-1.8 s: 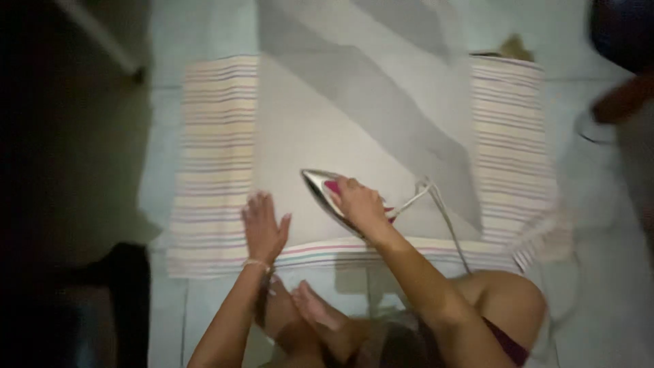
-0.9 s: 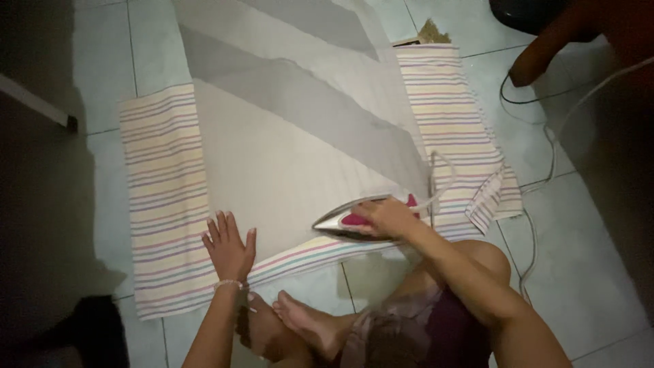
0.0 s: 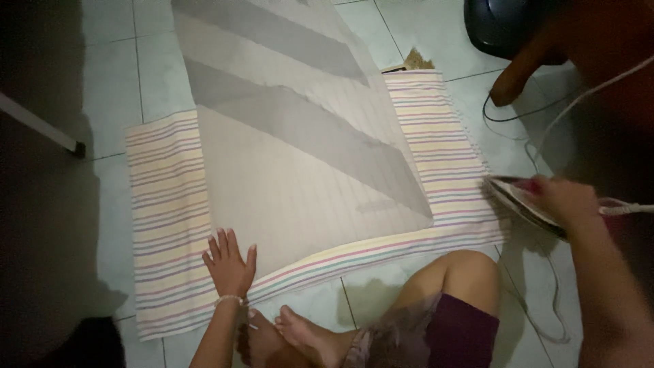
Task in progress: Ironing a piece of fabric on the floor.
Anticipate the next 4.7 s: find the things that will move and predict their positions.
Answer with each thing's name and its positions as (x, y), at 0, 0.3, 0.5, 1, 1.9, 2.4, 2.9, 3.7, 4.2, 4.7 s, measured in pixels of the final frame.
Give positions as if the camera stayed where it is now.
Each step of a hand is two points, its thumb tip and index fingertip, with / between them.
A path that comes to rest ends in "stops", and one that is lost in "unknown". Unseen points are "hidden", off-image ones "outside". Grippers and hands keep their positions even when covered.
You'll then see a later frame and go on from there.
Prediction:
pink and white iron: (540, 204) (423, 184) (356, 197) (396, 146) (303, 182) (277, 174) (260, 165) (352, 129) (380, 154) (302, 220)
left hand: (253, 246)/(228, 229) (254, 243)/(230, 229) (266, 234)/(243, 217) (271, 233)/(249, 213) (256, 227)/(230, 212) (256, 228)/(229, 212) (254, 234)/(226, 219) (260, 231)/(232, 216) (249, 239)/(222, 225) (240, 244)/(218, 228)
right hand: (523, 196)/(535, 183) (410, 181)/(420, 166) (345, 203)/(349, 184) (391, 130)/(408, 129) (294, 185)/(297, 170) (260, 180)/(267, 167) (240, 166)/(250, 158) (348, 112)/(364, 113) (374, 140)/(393, 140) (285, 226)/(296, 210)

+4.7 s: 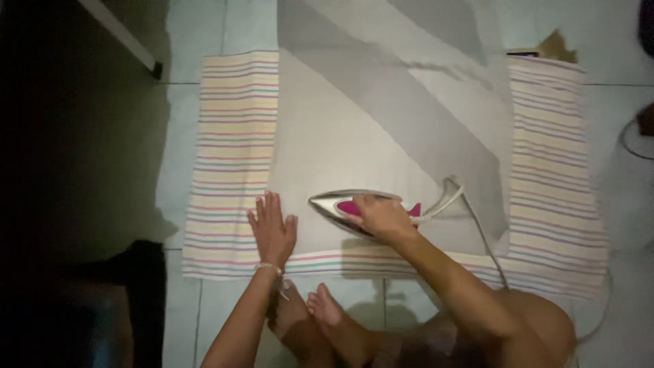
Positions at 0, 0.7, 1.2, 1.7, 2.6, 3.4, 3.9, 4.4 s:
pink and white iron: (363, 213) (495, 198) (494, 144) (528, 143) (607, 214) stops
left hand: (292, 216)/(274, 194) (340, 201)/(321, 174) (356, 197)/(340, 168) (342, 197)/(326, 170) (303, 217)/(286, 199) (283, 216)/(276, 218) (279, 218)/(274, 217) (265, 212)/(266, 206)
right hand: (344, 216)/(359, 200) (485, 194)/(506, 185) (485, 130)/(506, 134) (527, 126)/(549, 128) (523, 265)/(520, 251) (341, 257)/(333, 261) (462, 209)/(457, 208) (552, 212)/(557, 200)

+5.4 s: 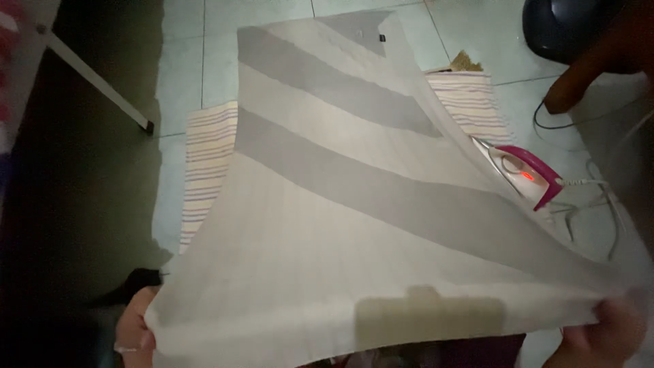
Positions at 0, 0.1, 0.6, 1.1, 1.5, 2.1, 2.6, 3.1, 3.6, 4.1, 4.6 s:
pink and white iron: (521, 172) (521, 172) (521, 172) (521, 172) (521, 172) (495, 170) (391, 215) (441, 172) (440, 158) (350, 216) (311, 205)
gray diagonally striped fabric: (349, 174) (352, 173) (344, 177) (348, 176) (342, 171) (335, 161) stops
left hand: (176, 317)/(199, 308) (177, 316)/(198, 311) (200, 303)/(199, 317) (241, 300)/(222, 315) (245, 266)/(236, 268) (253, 243)/(244, 251) (254, 225)/(248, 231) (252, 226)/(248, 234) (251, 232)/(248, 240) (250, 224)/(250, 230) (249, 229)/(249, 234)
right hand: (631, 259)/(634, 228) (646, 255)/(644, 229) (553, 279)/(553, 288) (516, 306)/(526, 319) (517, 207)/(535, 199) (496, 163)/(513, 157) (382, 213)/(396, 206) (440, 158)/(459, 162) (438, 146)/(458, 149) (343, 231)/(345, 212) (299, 209)/(310, 194)

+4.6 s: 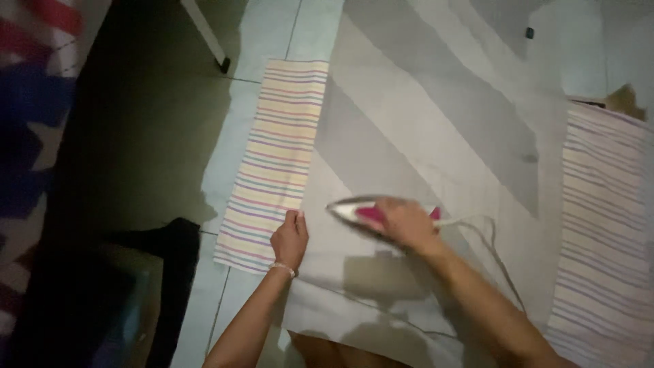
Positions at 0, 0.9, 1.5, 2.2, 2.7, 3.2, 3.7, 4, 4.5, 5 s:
pink and white iron: (382, 218) (358, 189) (361, 177) (347, 235) (356, 151) (422, 154) (549, 210) (482, 206) (390, 199) (377, 244)
left hand: (301, 214)/(298, 217) (298, 242)/(284, 219) (297, 258)/(283, 234) (293, 264)/(277, 240) (326, 226)/(310, 198) (339, 221)/(325, 190) (336, 221)/(321, 191) (330, 219)/(314, 192) (310, 223)/(295, 200) (304, 219)/(294, 201)
right hand: (367, 217)/(381, 201) (342, 183)/(360, 175) (347, 172)/(366, 163) (342, 248)/(346, 236) (340, 141)/(361, 136) (421, 136)/(438, 142) (563, 188)/(588, 203) (479, 191)/(499, 195) (373, 192)/(393, 184) (360, 249)/(377, 233)

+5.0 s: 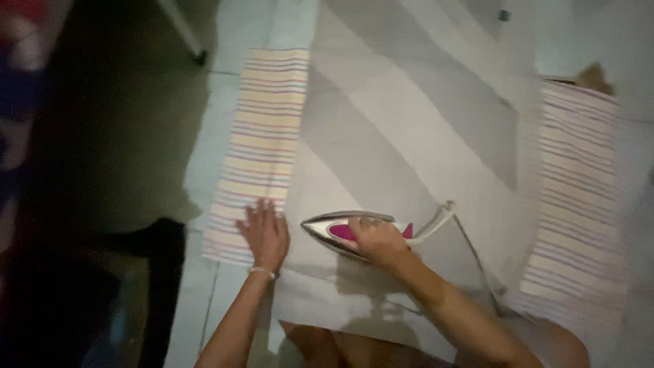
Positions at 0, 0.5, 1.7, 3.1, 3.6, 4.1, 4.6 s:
pink and white iron: (356, 233) (473, 215) (599, 226) stops
gray diagonally striped fabric: (411, 164) (411, 164) (411, 164) (414, 214) (413, 247) (405, 243) (394, 229)
left hand: (282, 218)/(269, 201) (310, 223)/(293, 197) (301, 222)/(276, 203) (245, 246)/(255, 238) (217, 290)/(230, 263) (229, 303)/(245, 293) (252, 297)/(259, 299)
right hand: (340, 240)/(356, 223) (473, 206)/(493, 206) (508, 239)/(535, 237) (599, 296)/(642, 268) outside outside/(635, 365) (567, 349)/(560, 345)

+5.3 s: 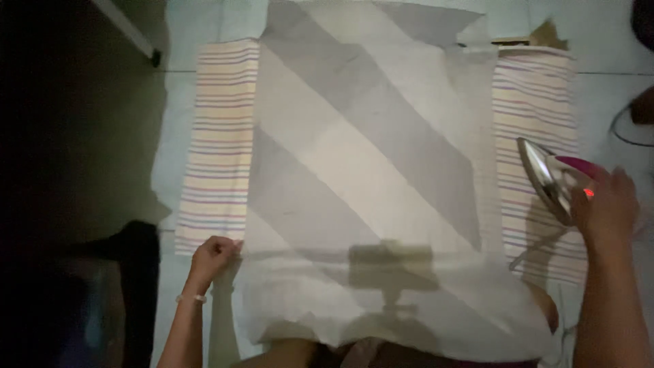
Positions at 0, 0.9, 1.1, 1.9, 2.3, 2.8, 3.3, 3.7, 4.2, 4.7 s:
pink and white iron: (564, 184) (439, 195) (361, 225) (299, 208) (308, 124) (302, 185) (302, 190) (300, 128) (348, 136) (489, 172)
gray diagonally striped fabric: (373, 194) (360, 178) stops
left hand: (239, 248)/(234, 251) (253, 244)/(242, 246) (254, 244)/(240, 253) (255, 247)/(243, 256) (257, 247)/(244, 256) (256, 251)/(244, 256) (255, 252)/(244, 254) (254, 244)/(242, 242) (293, 181)/(271, 155) (284, 191)/(263, 167)
right hand: (579, 191)/(594, 179) (435, 200)/(455, 189) (345, 235)/(353, 212) (279, 213)/(293, 195) (286, 112)/(309, 104) (280, 190)/(297, 177) (279, 199)/(293, 182) (282, 120)/(299, 111) (338, 117)/(359, 119) (496, 148)/(520, 160)

